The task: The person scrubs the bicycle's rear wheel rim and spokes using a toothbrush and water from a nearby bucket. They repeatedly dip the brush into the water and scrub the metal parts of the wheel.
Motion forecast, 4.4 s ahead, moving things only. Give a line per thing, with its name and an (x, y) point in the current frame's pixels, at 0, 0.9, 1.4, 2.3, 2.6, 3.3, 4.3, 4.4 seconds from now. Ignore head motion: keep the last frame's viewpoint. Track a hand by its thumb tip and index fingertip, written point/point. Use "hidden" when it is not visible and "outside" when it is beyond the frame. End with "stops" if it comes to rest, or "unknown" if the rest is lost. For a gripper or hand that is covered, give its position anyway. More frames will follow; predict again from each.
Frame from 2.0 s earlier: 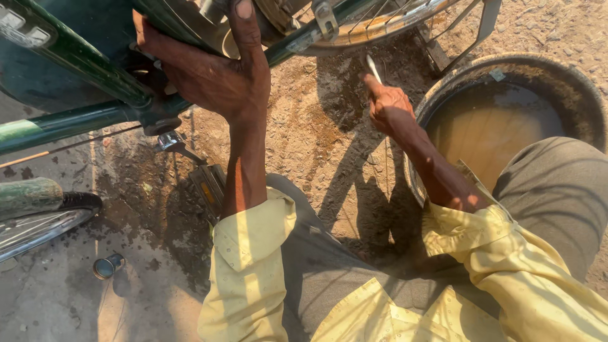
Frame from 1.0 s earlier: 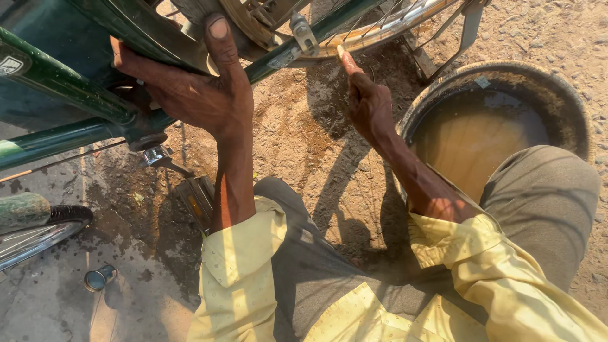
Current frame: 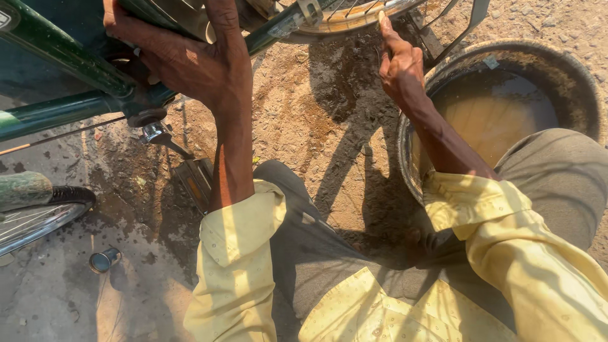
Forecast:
white toothbrush: (384, 24) (378, 25) (376, 29) (374, 24) (375, 28) (399, 25) (368, 21) (365, 23)
bicycle rear wheel with rusty rim: (331, 7) (332, 11) (326, 9) (329, 5) (329, 5) outside outside outside
left hand: (210, 13)/outside (215, 15)/(113, 1) (215, 17)/(110, 3) (218, 24)/(110, 12) (217, 23)/(108, 23) (212, 19)/(101, 23) (225, 18)/(101, 27) (226, 19)/(103, 24)
right hand: (372, 51)/(363, 46) (372, 51)/(367, 55) (372, 55)/(365, 48) (371, 59)/(366, 52) (371, 54)/(365, 45) (382, 45)/(373, 37) (375, 49)/(369, 26) (370, 47)/(367, 25)

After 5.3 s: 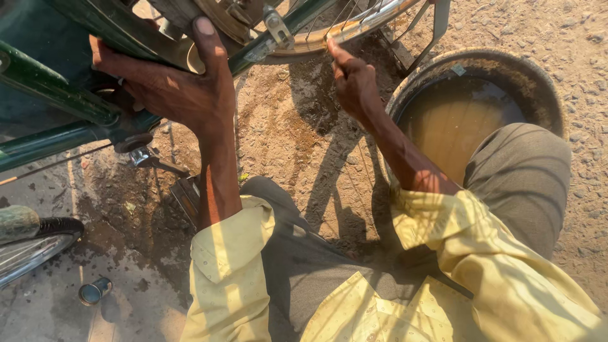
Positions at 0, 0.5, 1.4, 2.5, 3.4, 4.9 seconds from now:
white toothbrush: (332, 46) (338, 34) (347, 37) (342, 25) (339, 21) (313, 76)
right hand: (345, 55)/(335, 41) (349, 53)/(337, 42) (358, 58)/(346, 34) (347, 49)/(337, 37) (345, 55)/(338, 46) (317, 81)/(315, 90)

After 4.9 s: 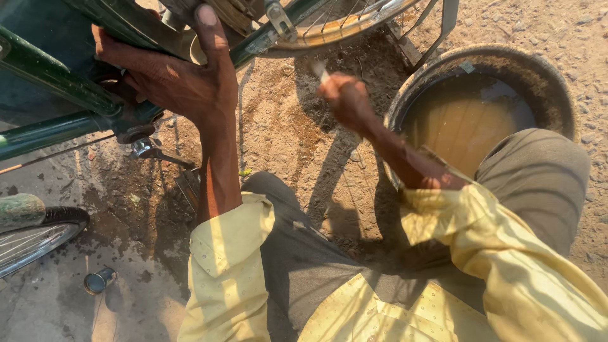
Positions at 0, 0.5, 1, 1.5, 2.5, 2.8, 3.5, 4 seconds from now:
white toothbrush: (322, 74) (378, 32) (373, 34) (326, 51) (359, 40) (367, 37) (396, 26) (348, 35)
bicycle rear wheel with rusty rim: (309, 14) (314, 8) (314, 13) (314, 10) (311, 15) (312, 15) (322, 7) outside
left hand: (205, 34)/(102, 23) (217, 22)/(113, 26) (210, 24)/(103, 26) (209, 24)/(105, 24) (209, 26)/(102, 26) (211, 23)/(102, 23) stops
right hand: (326, 80)/(323, 89) (387, 53)/(383, 33) (362, 68)/(356, 51) (348, 67)/(345, 74) (359, 61)/(351, 53) (368, 57)/(358, 53) (357, 64)/(352, 55) (360, 61)/(355, 47)

